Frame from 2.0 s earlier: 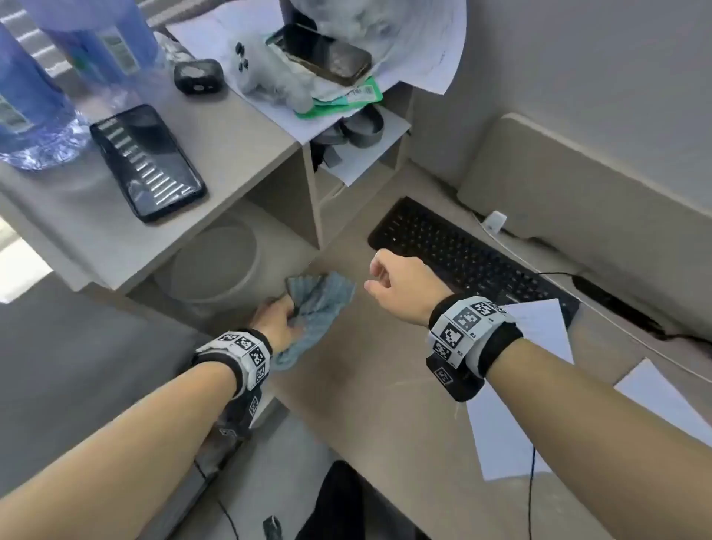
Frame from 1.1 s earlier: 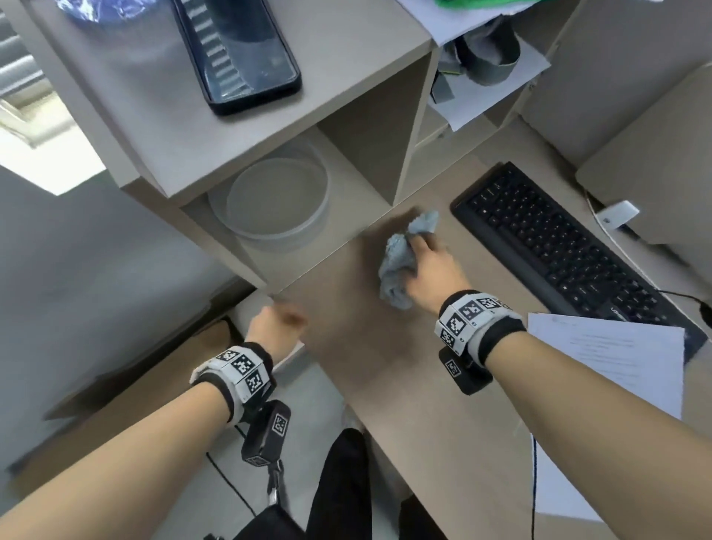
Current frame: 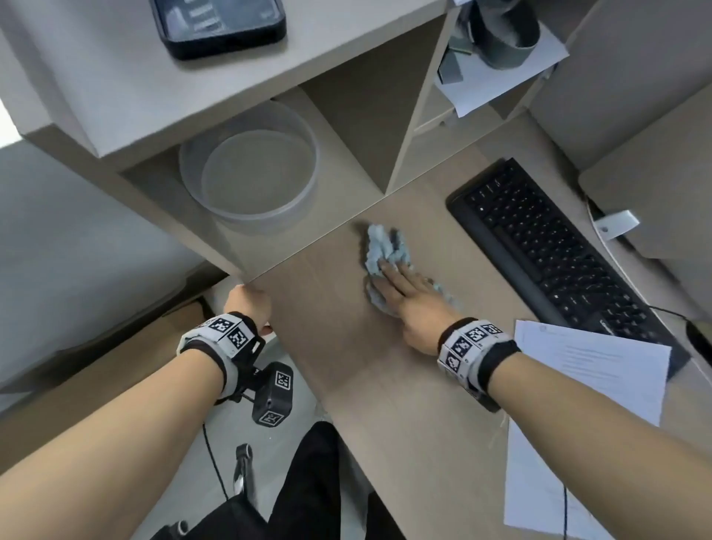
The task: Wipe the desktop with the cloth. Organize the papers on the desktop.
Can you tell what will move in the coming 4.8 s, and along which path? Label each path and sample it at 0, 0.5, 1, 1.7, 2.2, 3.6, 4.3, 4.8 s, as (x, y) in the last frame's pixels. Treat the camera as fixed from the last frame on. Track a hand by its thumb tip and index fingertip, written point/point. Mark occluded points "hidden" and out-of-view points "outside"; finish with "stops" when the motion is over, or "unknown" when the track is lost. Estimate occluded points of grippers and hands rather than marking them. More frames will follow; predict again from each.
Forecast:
light blue cloth: (388, 267) (386, 312) (369, 359) (437, 387) (363, 361) (506, 487) stops
printed white paper sheets: (584, 412) (584, 412) (584, 412) (584, 412) (584, 412) (572, 422) (671, 413) (678, 460)
blank white paper sheet: (670, 521) (670, 521) (670, 521) (670, 521) (670, 521) (670, 521) (670, 521) (622, 509)
left hand: (263, 301)/(259, 300) (261, 304)/(274, 300) (276, 338)/(289, 341) (285, 349)/(291, 356) (287, 345)/(286, 341) (538, 353)/(531, 361) (600, 385)/(587, 374) (655, 423)/(645, 419)
right hand: (411, 315)/(381, 271) (403, 359)/(370, 312) (380, 410)/(350, 360) (456, 433)/(422, 382) (372, 412)/(345, 370) (638, 427)/(652, 430) outside outside

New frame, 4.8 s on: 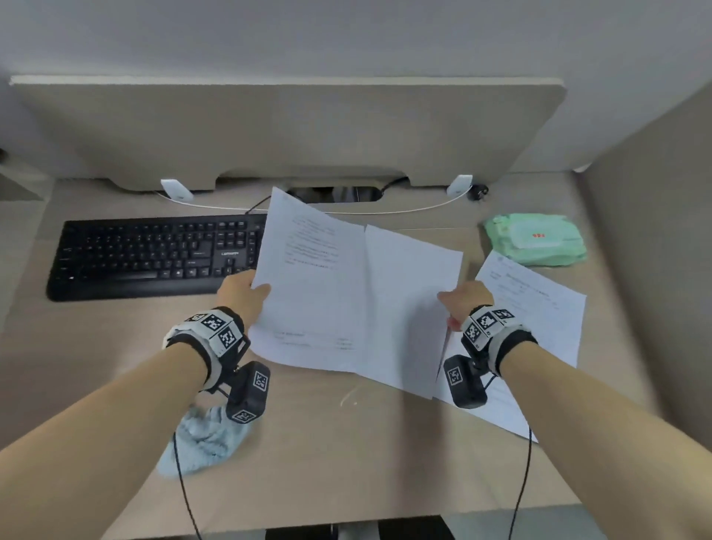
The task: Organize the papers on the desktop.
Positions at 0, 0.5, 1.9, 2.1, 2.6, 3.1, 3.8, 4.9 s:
printed white paper sheets: (311, 284) (319, 296) (364, 286) (436, 305) (511, 352) (488, 362) (398, 272) (275, 277)
printed white paper sheet: (528, 328) (528, 328) (514, 343) (534, 344) hidden hidden hidden hidden
left hand: (263, 287)/(270, 287) (274, 298)/(276, 299) (314, 300)/(317, 292) (377, 310)/(384, 295) (463, 331)/(464, 336) (469, 340)/(451, 335) (344, 279)/(338, 264) (222, 310)/(226, 286)
right hand: (448, 300)/(453, 308) (435, 286)/(439, 295) (540, 342)/(551, 341) (554, 338)/(570, 345) (558, 334)/(563, 347) (526, 352)/(528, 353) (452, 282)/(446, 260) (331, 280)/(321, 265)

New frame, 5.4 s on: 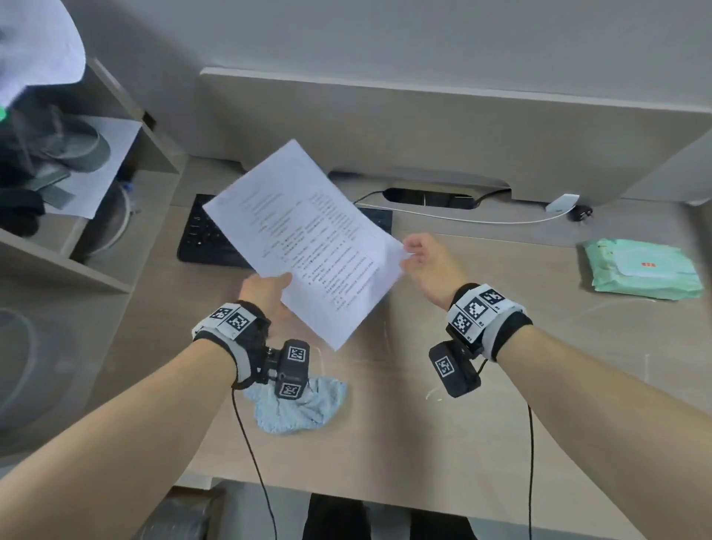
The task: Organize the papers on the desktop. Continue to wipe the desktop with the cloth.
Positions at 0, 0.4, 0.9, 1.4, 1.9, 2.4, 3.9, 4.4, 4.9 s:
light blue cloth: (296, 405) (296, 405) (296, 405) (285, 378) (313, 368) (310, 342) (446, 310) (487, 310) (468, 309)
printed white paper sheets: (308, 242) (281, 243) (248, 245) stops
right hand: (403, 262)/(402, 243) (362, 285)/(356, 281) (314, 336)/(309, 322) (301, 416)/(284, 383) (324, 399)/(294, 372) (312, 383)/(286, 351) (442, 345)/(434, 304) (480, 344)/(476, 302) (475, 345)/(456, 301)

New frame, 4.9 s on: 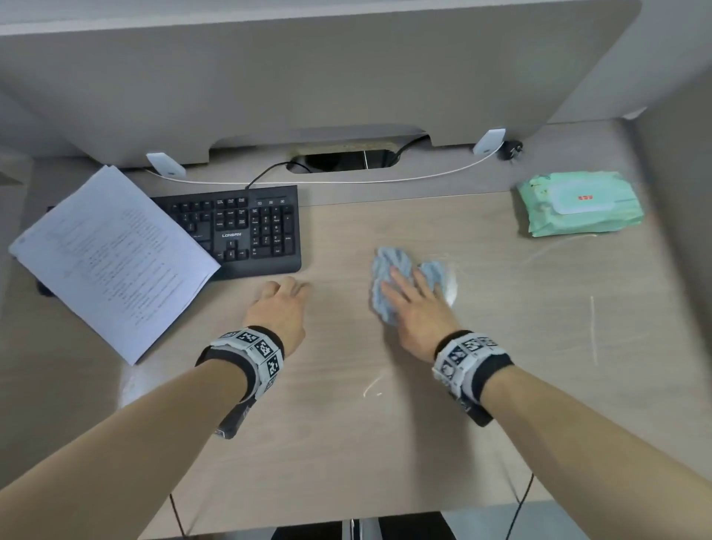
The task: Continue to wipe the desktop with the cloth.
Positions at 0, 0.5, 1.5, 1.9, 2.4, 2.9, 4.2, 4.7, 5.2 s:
light blue cloth: (402, 283) (391, 292) (353, 389) (387, 396) (361, 441) (173, 495) (374, 463) (447, 416) (418, 372)
left hand: (284, 321)/(306, 290) (285, 324)/(307, 287) (222, 365)/(248, 342) (188, 387)/(207, 362) (181, 397)/(205, 365) (161, 415)/(192, 377) (222, 404)/(237, 378) (296, 372)/(316, 346) (342, 335)/(343, 319)
right hand: (410, 325)/(384, 279) (401, 337)/(374, 291) (339, 433)/(337, 383) (371, 436)/(376, 392) (350, 486)/(355, 433) (165, 530)/(174, 482) (369, 483)/(389, 457) (450, 424)/(467, 407) (412, 414)/(412, 366)

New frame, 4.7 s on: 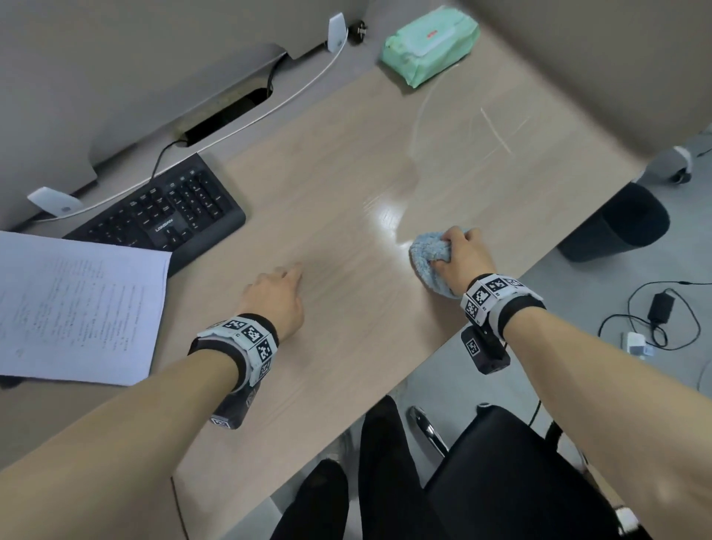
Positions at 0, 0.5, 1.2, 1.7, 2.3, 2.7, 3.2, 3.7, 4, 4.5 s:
light blue cloth: (434, 262) (391, 239) (446, 157) (417, 137) (471, 95) (474, 96) (479, 59) (421, 83) (405, 50) (462, 30)
green wet wipes pack: (429, 45) (429, 45) (429, 45) (429, 45) (429, 45) (438, 45) (390, 68) (322, 71) (309, 73) (340, 70)
left hand: (296, 296)/(299, 269) (314, 246)/(308, 237) (332, 203)/(325, 179) (357, 166)/(345, 145) (401, 91)/(369, 67) (444, 76)/(413, 25) (391, 77)/(363, 60) (327, 87)/(293, 68) (314, 91)/(281, 72) (339, 85)/(309, 65)
right hand: (439, 263)/(444, 243) (407, 272)/(385, 238) (453, 192)/(434, 158) (437, 168)/(408, 141) (480, 125)/(461, 101) (486, 127)/(465, 98) (483, 90)/(470, 57) (439, 116)/(414, 96) (412, 88)/(393, 66) (466, 66)/(450, 41)

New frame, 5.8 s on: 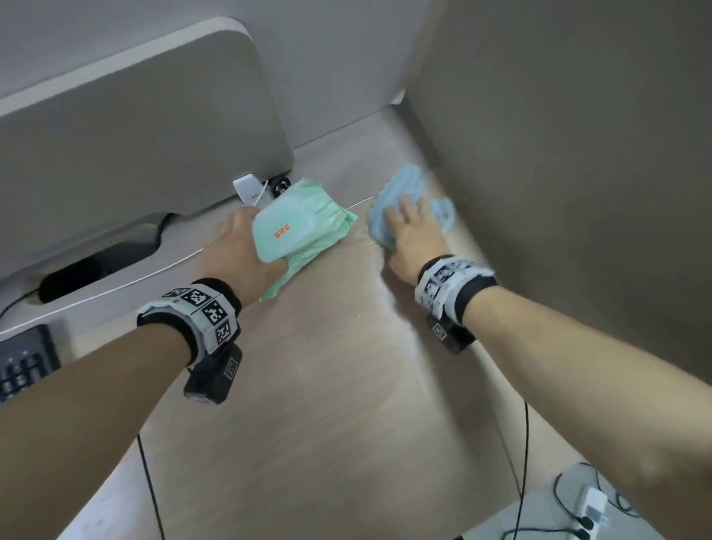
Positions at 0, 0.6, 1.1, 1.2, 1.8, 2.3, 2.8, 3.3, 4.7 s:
light blue cloth: (405, 205) (453, 234) (392, 298) (385, 325) (446, 354) (509, 346) (529, 357) (548, 387) outside
green wet wipes pack: (300, 230) (339, 216) (327, 223) stops
left hand: (282, 262)/(258, 221) (320, 244)/(302, 207) (272, 313)/(256, 274) (259, 331)/(253, 298) (286, 373)/(300, 341) (290, 367)/(295, 349) (298, 372)/(292, 359) (291, 377)/(297, 346) (275, 436)/(283, 399)
right hand: (402, 255)/(394, 215) (447, 284)/(441, 243) (390, 341)/(384, 303) (394, 372)/(381, 327) (442, 407)/(437, 355) (491, 385)/(497, 351) (508, 378)/(528, 354) (526, 407)/(554, 392) outside

